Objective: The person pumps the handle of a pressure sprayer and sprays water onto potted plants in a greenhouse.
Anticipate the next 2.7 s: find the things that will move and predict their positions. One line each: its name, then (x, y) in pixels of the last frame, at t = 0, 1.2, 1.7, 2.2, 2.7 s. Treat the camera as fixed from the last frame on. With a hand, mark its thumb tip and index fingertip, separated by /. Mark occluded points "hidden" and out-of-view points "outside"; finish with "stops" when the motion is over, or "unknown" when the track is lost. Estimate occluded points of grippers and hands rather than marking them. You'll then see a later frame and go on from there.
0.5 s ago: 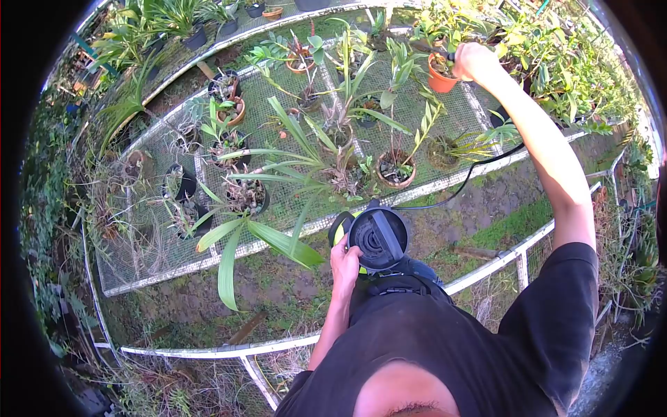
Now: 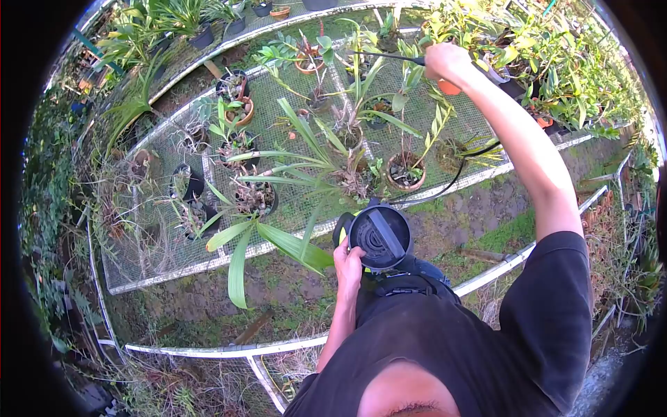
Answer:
pressure sprayer tank with black top: (377, 239) (403, 210) (391, 214) (370, 230) (358, 244)
black spray wand with hose: (406, 58) (418, 17) (347, 17) (341, 29) (368, 37)
left hand: (361, 253)/(362, 232) (388, 225)/(387, 210) (378, 230)/(377, 216) (355, 245)/(353, 229) (340, 258)/(337, 242)
right hand: (438, 70)/(439, 68) (448, 32)/(448, 31) (383, 24)/(380, 23) (378, 36)/(377, 36) (400, 48)/(404, 53)

